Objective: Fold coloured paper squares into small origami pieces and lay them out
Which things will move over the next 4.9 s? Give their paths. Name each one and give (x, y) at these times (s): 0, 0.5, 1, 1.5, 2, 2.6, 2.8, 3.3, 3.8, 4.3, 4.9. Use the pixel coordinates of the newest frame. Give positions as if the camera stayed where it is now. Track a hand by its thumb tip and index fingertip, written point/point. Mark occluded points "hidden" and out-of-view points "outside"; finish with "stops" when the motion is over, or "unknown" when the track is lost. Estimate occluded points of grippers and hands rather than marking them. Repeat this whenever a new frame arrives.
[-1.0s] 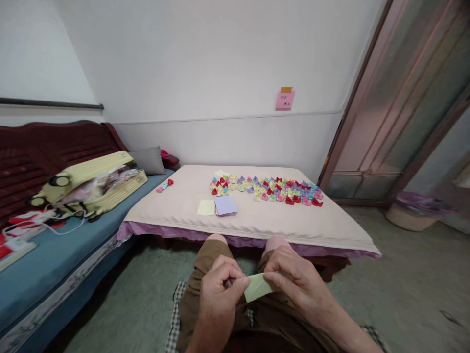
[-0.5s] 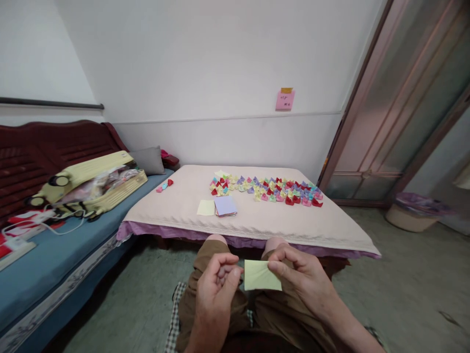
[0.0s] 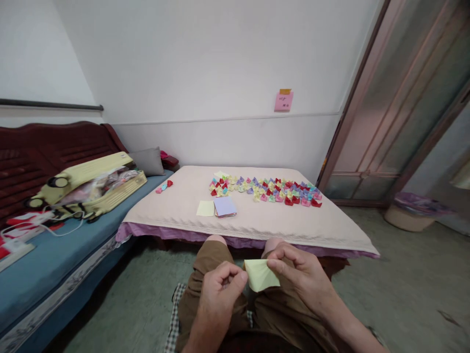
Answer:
pale green paper square: (261, 276) (257, 280) (256, 271) (247, 261) (245, 254) (244, 254) (242, 253) (243, 254) (239, 251) (242, 254) (251, 271)
left hand: (246, 273)/(247, 287) (244, 270)/(236, 298) (242, 269)/(240, 290) (240, 267)/(241, 290) (241, 268)/(248, 286) (248, 273)/(251, 276) (245, 270)/(248, 278) (246, 270)/(249, 280) (243, 266)/(241, 265) (236, 258)/(235, 261) (243, 270)/(236, 250)
right hand: (269, 257)/(272, 269) (264, 258)/(266, 268) (266, 294)/(248, 281) (269, 287)/(257, 282) (260, 262)/(269, 278) (257, 262)/(269, 276) (254, 270)/(264, 274) (256, 262)/(267, 272) (255, 263)/(264, 258) (258, 268)/(266, 236) (259, 270)/(251, 256)

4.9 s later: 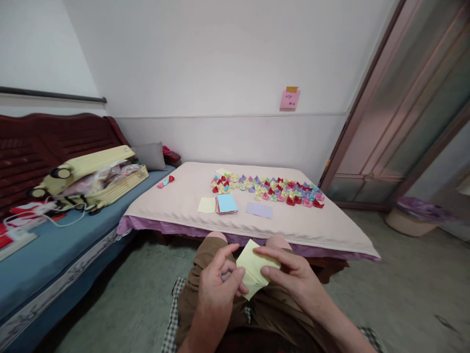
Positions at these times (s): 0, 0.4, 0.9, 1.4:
pale green paper square: (254, 268) (254, 266) (256, 270) (256, 282)
left hand: (245, 267)/(238, 247) (247, 269)/(247, 255) (248, 271)/(248, 261) (249, 267)/(248, 271)
right hand: (262, 267)/(254, 253) (260, 269)/(256, 252) (262, 267)/(261, 262) (261, 263)/(266, 276)

